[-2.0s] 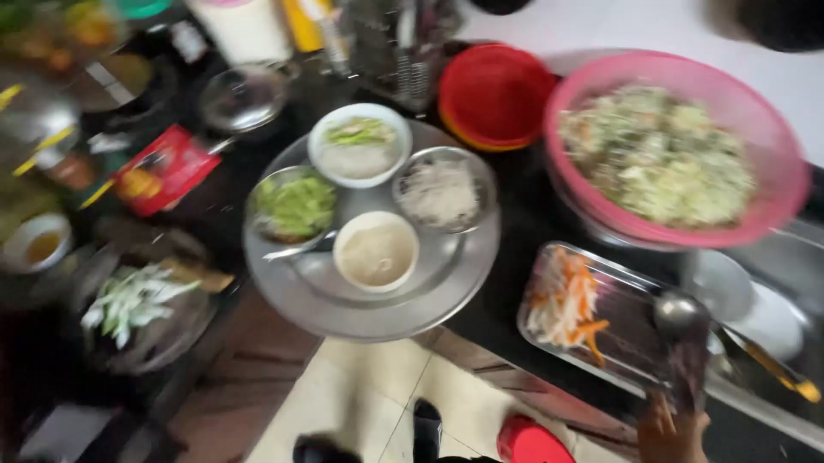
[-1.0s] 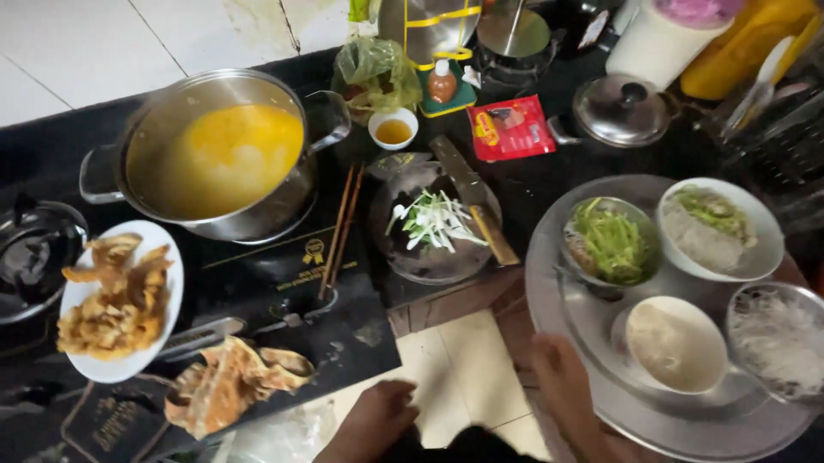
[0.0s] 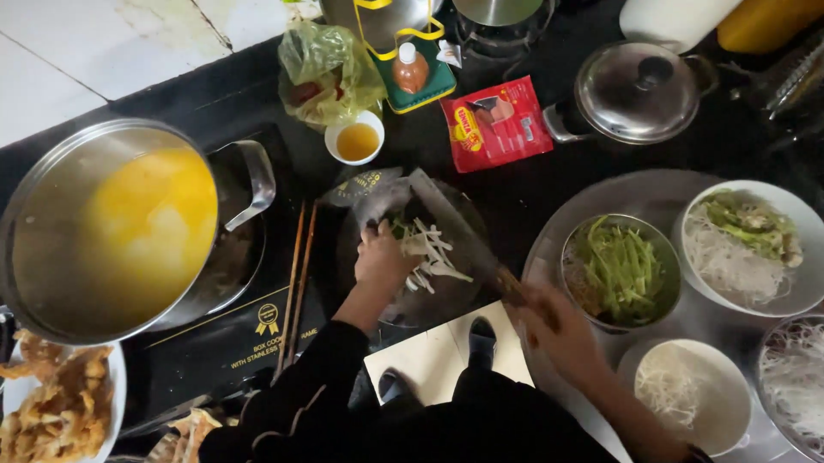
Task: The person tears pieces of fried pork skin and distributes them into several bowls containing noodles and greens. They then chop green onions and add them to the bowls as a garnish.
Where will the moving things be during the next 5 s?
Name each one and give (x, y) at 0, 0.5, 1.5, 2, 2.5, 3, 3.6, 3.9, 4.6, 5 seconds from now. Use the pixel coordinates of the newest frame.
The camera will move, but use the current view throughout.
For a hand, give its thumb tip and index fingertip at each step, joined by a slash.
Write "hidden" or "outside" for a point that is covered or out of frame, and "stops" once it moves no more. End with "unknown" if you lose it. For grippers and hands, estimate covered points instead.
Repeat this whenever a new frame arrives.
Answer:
large knife with wooden handle: (470, 244) (510, 286) (503, 282) (449, 226) (450, 240) stops
white oval plate of fried pork skin: (58, 405) (58, 405) (58, 405) (64, 399) (65, 405) (75, 404) (101, 385) stops
pile of cut green onions: (424, 251) (424, 254) (405, 254) stops
long curled piece of fried pork skin: hidden hidden hidden hidden hidden (12, 432) outside outside (274, 439) (267, 449)
small piece of fried pork skin: hidden hidden hidden hidden hidden outside outside outside (12, 372) (21, 392)
left hand: (420, 258)/(381, 222) (415, 258)/(380, 226) (385, 331)/(374, 330) outside outside outside outside outside/(1, 419) (22, 378)/(15, 375) (42, 402)/(31, 396)
right hand: (519, 312)/(527, 300) (559, 345)/(555, 321) (510, 309)/(528, 308) (480, 286)/(477, 257) unknown

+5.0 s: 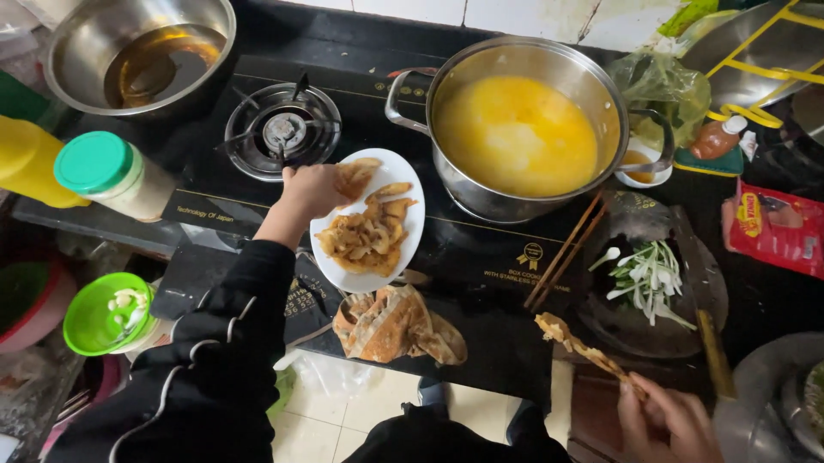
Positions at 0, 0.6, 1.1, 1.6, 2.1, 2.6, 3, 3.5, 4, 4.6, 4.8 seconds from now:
long curled piece of fried pork skin: (575, 345) (565, 351) (580, 356) (617, 353) (716, 378) outside outside outside outside outside outside
small piece of fried pork skin: (348, 183) (368, 187) (398, 189) (396, 176) (472, 242) outside outside outside outside stops
left hand: (350, 199)/(339, 190) (371, 189)/(365, 185) (390, 197)/(376, 177) (391, 186)/(378, 182) (470, 258)/(462, 262) outside outside outside outside outside outside
right hand: (626, 391)/(632, 372) (616, 384)/(619, 377) (631, 392)/(635, 385) (664, 406)/(666, 396) (758, 452)/(752, 441) outside outside outside outside outside outside

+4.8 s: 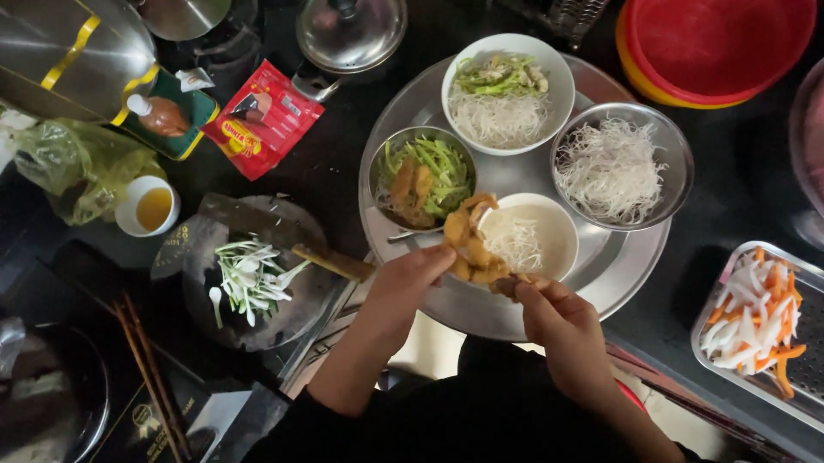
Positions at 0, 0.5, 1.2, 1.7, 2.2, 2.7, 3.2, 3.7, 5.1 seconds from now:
long curled piece of fried pork skin: (474, 246) (446, 255) (430, 274) (418, 291) (368, 305) (345, 326) (357, 303) (379, 285) (431, 202)
left hand: (450, 251)/(450, 267) (425, 260)/(415, 280) (415, 281)/(404, 269) (411, 280)/(399, 274) (339, 301)/(351, 305) (316, 326)/(323, 321) (329, 304)/(339, 304) (357, 277)/(362, 270) (421, 202)/(421, 192)
right hand: (524, 287)/(501, 284) (499, 281)/(503, 277) (439, 265)/(441, 267) (452, 240)/(455, 265) (444, 167)/(459, 169) (439, 172)/(425, 164) (450, 188)/(434, 166) (414, 288)/(411, 273) (520, 239)/(521, 231)

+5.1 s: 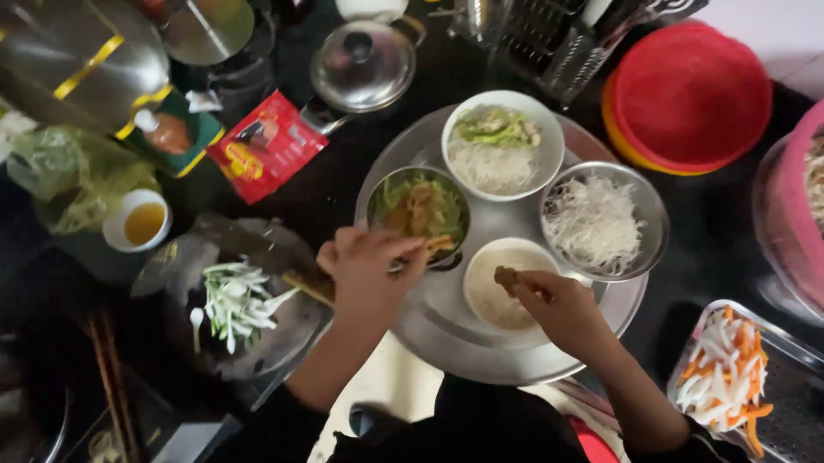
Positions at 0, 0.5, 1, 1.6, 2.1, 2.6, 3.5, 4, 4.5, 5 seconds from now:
long curled piece of fried pork skin: (435, 244) (493, 149) (501, 148) stops
knobbly piece of fried pork skin: hidden hidden hidden outside outside outside outside outside (245, 443) (403, 282)
left hand: (424, 243)/(425, 234) (494, 130)/(470, 153) (485, 143)/(473, 159) outside outside outside outside outside outside (400, 278)/(398, 272)
right hand: (513, 284)/(514, 276) (537, 148)/(545, 149) (528, 167)/(519, 151) outside outside outside outside outside outside/(242, 450) (505, 232)/(502, 228)

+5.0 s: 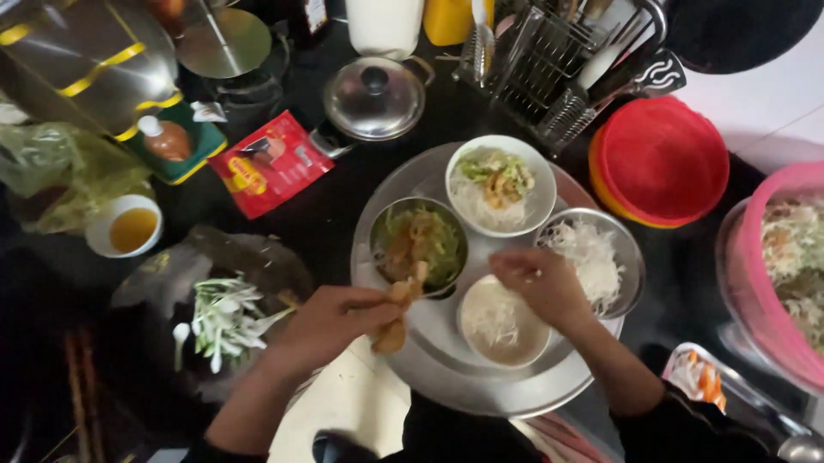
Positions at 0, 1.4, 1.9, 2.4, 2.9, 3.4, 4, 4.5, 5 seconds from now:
knobbly piece of fried pork skin: (397, 309) (478, 212) (489, 207) (490, 177) (501, 170) (509, 151) (514, 142) (475, 150) (497, 186)
left hand: (403, 305)/(395, 299) (498, 192)/(480, 201) (515, 187)/(493, 193) (505, 154)/(486, 162) (514, 157)/(499, 163) (514, 147)/(499, 148) (509, 145)/(502, 141) (485, 146)/(473, 153) (493, 171)/(481, 169)
right hand: (495, 267)/(492, 263) (503, 205)/(506, 184) (517, 197)/(527, 182) (509, 180)/(510, 174) (510, 169)/(508, 175) (518, 152)/(522, 155) (527, 153)/(532, 151) (533, 175)/(535, 176) (519, 178)/(522, 177)

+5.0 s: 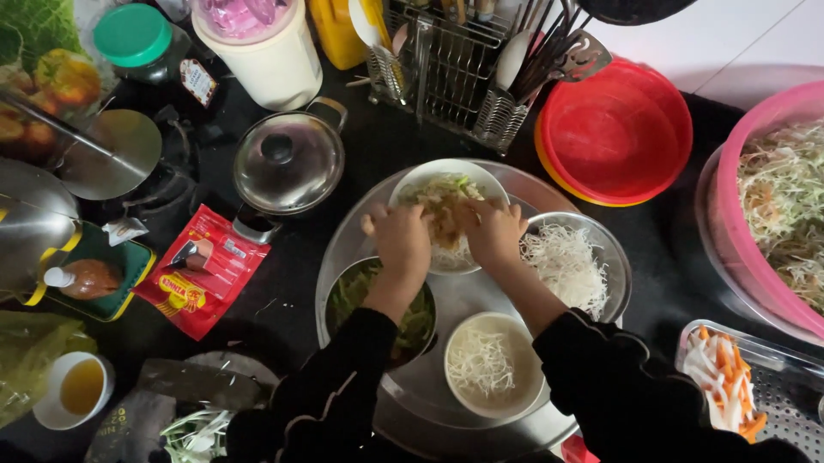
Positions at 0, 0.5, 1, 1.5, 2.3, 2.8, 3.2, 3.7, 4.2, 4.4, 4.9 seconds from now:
left hand: (429, 216)/(417, 215) (426, 223)/(415, 216) (395, 364)/(394, 340) outside outside outside outside outside outside outside outside
right hand: (462, 211)/(465, 205) (460, 205)/(462, 205) (440, 259)/(426, 237) outside outside outside outside outside outside outside outside

